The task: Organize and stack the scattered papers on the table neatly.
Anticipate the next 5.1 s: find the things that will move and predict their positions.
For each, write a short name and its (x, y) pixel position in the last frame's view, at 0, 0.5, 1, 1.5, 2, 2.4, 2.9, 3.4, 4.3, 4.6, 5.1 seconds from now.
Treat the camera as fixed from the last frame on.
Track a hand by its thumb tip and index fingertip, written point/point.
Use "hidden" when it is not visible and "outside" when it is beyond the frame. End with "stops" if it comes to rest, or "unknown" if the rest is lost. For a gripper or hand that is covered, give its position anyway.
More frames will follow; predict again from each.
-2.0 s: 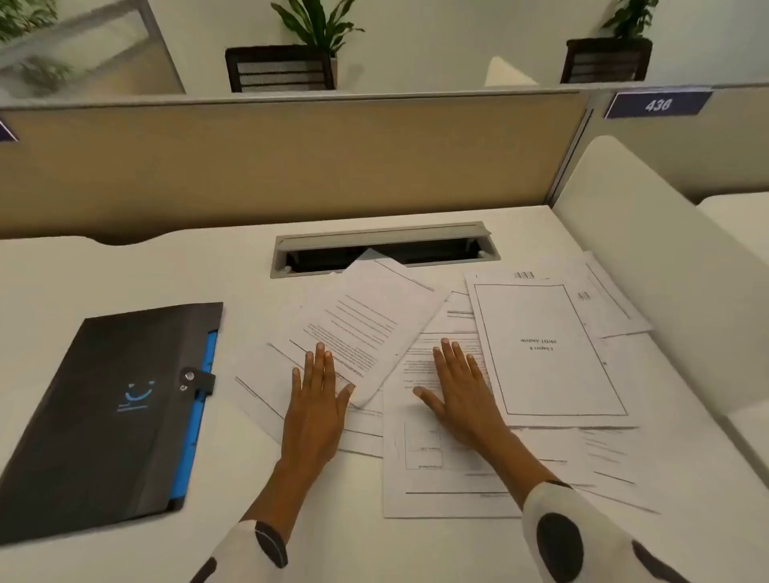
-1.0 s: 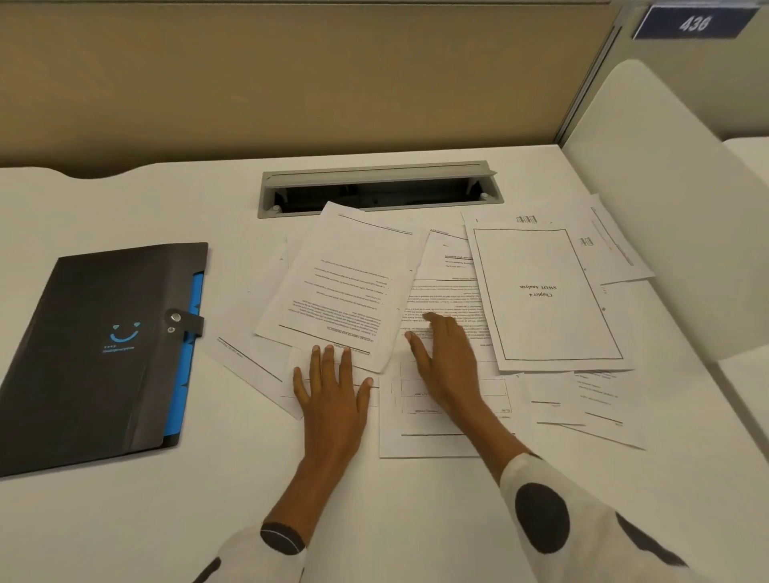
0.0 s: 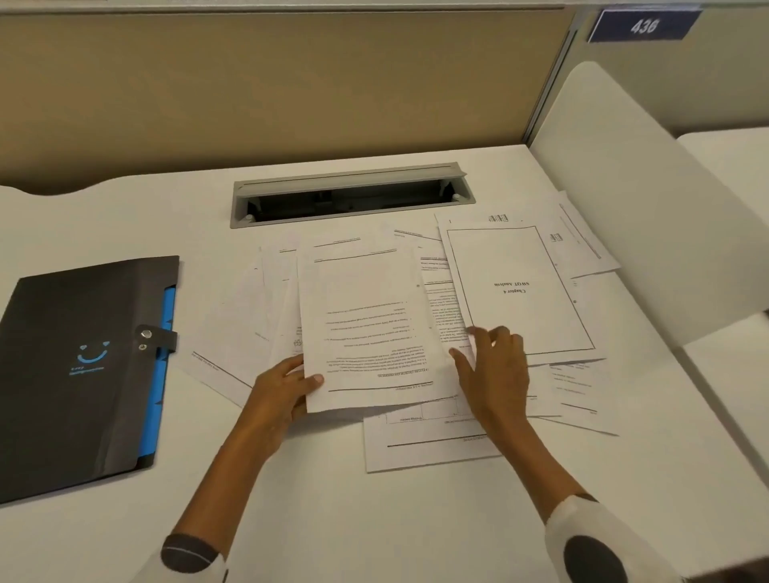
sheet with spaced text lines: (370, 322) (367, 339) (396, 310) (376, 310) hidden hidden hidden hidden hidden hidden hidden
bordered chapter title sheet: (517, 288) (493, 300) (342, 343) (308, 349) (345, 353) (361, 354) (359, 353) (363, 353) hidden hidden hidden
sheet with text and table: (439, 373) (439, 373) (439, 373) (437, 348) (428, 331) (443, 339) hidden hidden hidden hidden hidden
organization chart sheet: (553, 234) (553, 234) (553, 234) (553, 234) (553, 234) (553, 234) (553, 234) (512, 226) (379, 349) stops
mostly blank sheets with short paragraph: hidden hidden (508, 334) (508, 334) (508, 334) (508, 334) (508, 334) (508, 334) (508, 334) (486, 328) (530, 328)
left hand: (322, 378)/(317, 358) (329, 399)/(329, 376) (326, 389)/(321, 378) (277, 405)/(269, 390) (318, 407)/(303, 376) (320, 397)/(308, 366) (313, 385)/(301, 354) (321, 393)/(290, 351) (309, 371)/(315, 369) (319, 388)/(311, 369) (317, 388)/(310, 368)
right hand: (455, 350)/(473, 332) (475, 383)/(463, 333) (345, 397)/(347, 365) (457, 379)/(508, 339) (450, 364)/(446, 358) (442, 364)/(439, 359) (455, 303)/(467, 299) (492, 303)/(478, 289) (413, 422)/(414, 407) (488, 360)/(550, 335) (570, 354)/(593, 364)

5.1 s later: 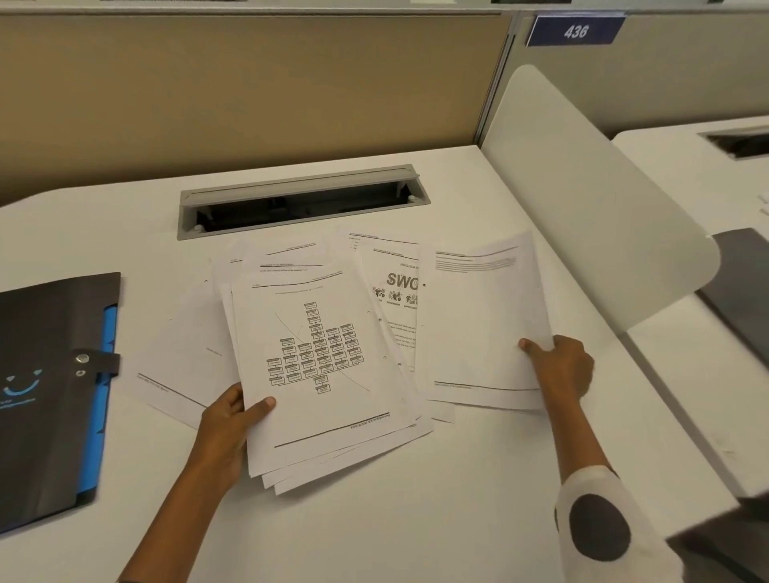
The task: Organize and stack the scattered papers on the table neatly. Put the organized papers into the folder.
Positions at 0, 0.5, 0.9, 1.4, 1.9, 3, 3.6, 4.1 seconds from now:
mostly blank sheets with short paragraph: (481, 325) (498, 332) (523, 257) (460, 247) (300, 371) (282, 374) hidden hidden
SWOT printed papers: (399, 319) (399, 319) (399, 319) (399, 319) (409, 317) (391, 305) (323, 352) (322, 248)
left hand: (273, 401)/(265, 381) (274, 402)/(266, 381) (271, 403)/(262, 384) (269, 404)/(259, 384) (269, 395)/(262, 383) (245, 383)/(254, 381) (272, 374)/(265, 359) (263, 300)/(260, 288)
right hand: (524, 346)/(546, 354) (544, 356)/(570, 334) (586, 293)/(593, 289) (509, 297)/(509, 297) (399, 337)/(407, 356) (432, 332)/(438, 335) (384, 340)/(399, 326) (374, 246)/(371, 233)

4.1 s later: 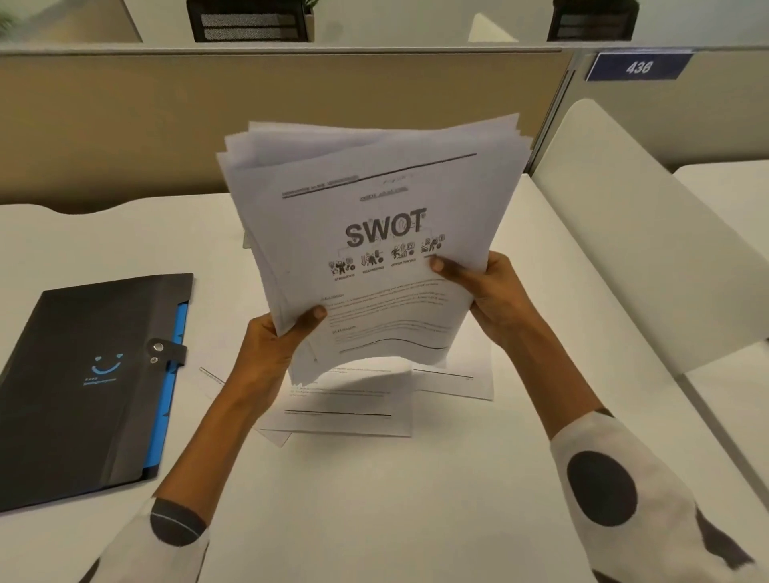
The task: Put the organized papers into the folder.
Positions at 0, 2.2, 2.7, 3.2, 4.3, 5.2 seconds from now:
SWOT printed papers: (384, 264) hidden (165, 400) stops
sheets with bulleted list: (348, 403) (339, 347) (418, 349) (423, 343) (336, 365) (352, 357)
sheet with gray matrix diagram: (463, 367) (463, 367) (463, 367) hidden (445, 311) (418, 353)
right hand: (432, 266)/(429, 253) (372, 376)/(412, 343) (473, 355)/(484, 373) (490, 367)/(491, 371) (491, 334)/(501, 344) (476, 361)/(490, 374)

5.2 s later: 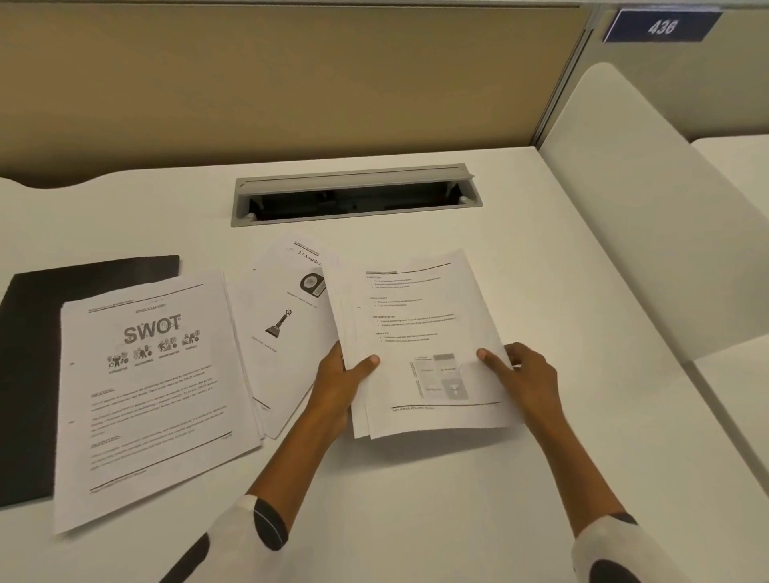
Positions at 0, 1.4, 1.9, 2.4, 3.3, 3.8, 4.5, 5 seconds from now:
sheet with gray matrix diagram: (423, 346) (461, 341) (483, 349) hidden hidden hidden hidden hidden
Awards and Achievements papers: (282, 327) (349, 340) (399, 350) (430, 354) (432, 349) (432, 267) (422, 309) (413, 302)
sheet with dense text: hidden (286, 346) (286, 346) (314, 339) (380, 426) hidden hidden hidden
left hand: (379, 358)/(369, 338) (399, 319)/(396, 331) (471, 349)/(456, 356) (309, 335)/(289, 309) (358, 340)/(326, 335) (354, 284)/(345, 266) (349, 292)/(339, 266) (356, 275)/(346, 253)
right hand: (481, 350)/(494, 362) (490, 374)/(495, 367) (484, 362)/(480, 369) (476, 373)/(483, 371) (449, 380)/(450, 371) (453, 328)/(455, 316) (447, 309)/(454, 280) (454, 294)/(455, 260)

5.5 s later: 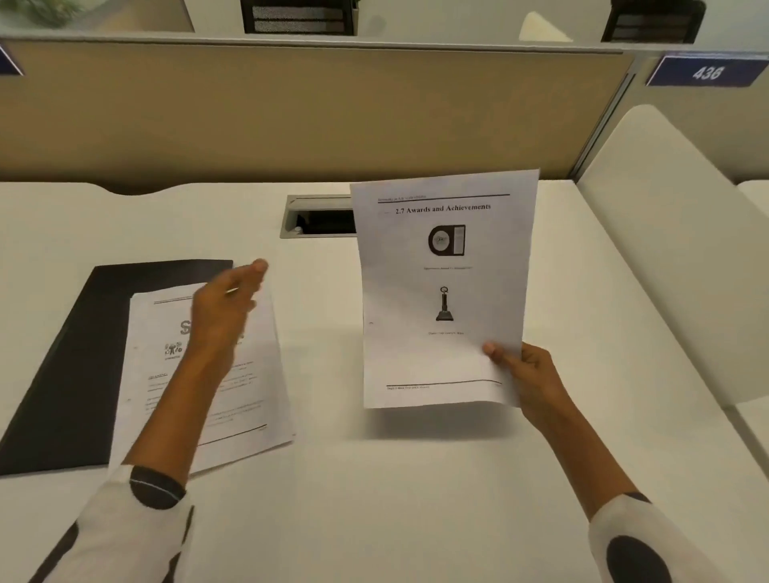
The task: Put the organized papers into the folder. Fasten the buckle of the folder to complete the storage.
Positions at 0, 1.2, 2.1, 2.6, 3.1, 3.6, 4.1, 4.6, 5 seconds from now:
SWOT printed papers: (210, 375) (231, 361) hidden hidden hidden hidden hidden hidden hidden
Awards and Achievements papers: (445, 295) (451, 327) (407, 353) (418, 324) (422, 276) (424, 291) (421, 294) (423, 288) (426, 285)
left hand: (239, 285)/(240, 288) (210, 380)/(198, 378) (348, 346)/(348, 352) (361, 326)/(361, 309) (338, 300)/(341, 273) (353, 255)/(337, 232) (328, 212)/(344, 219) (364, 212)/(349, 195) (358, 216)/(364, 217)
right hand: (483, 349)/(479, 354) (489, 369)/(492, 369) (447, 377)/(454, 378) (458, 331)/(481, 312) (472, 293)/(467, 282) (532, 211)/(494, 220) (528, 190)/(502, 203) (521, 186)/(497, 199) (548, 170)/(504, 196)

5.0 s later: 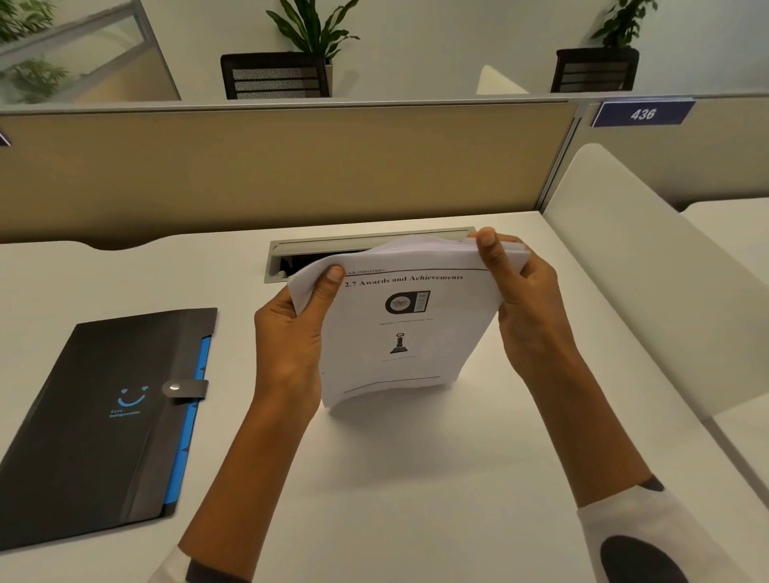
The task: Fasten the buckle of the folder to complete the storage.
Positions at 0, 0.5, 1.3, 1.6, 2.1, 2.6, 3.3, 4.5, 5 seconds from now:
black and blue folder: (111, 420) (111, 420) (111, 420) (111, 420) (111, 420) (111, 420) (111, 420) (220, 406) (232, 413)
Awards and Achievements papers: (401, 327) (412, 344) (400, 346) (410, 356) (414, 385) stops
left hand: (331, 270)/(338, 270) (350, 279)/(350, 269) (317, 236)/(314, 243) (326, 286)/(313, 289) (348, 412)/(337, 393) (354, 426)/(340, 393) (200, 449)/(154, 430) (284, 458)/(289, 414) (311, 451)/(367, 411)
right hand: (498, 220)/(466, 240) (494, 233)/(480, 242) (458, 371)/(450, 371) (457, 376)/(460, 385) (457, 389)/(461, 389) (465, 395)/(478, 385) (495, 398)/(505, 392) (500, 387)/(522, 391) (455, 394)/(487, 405)

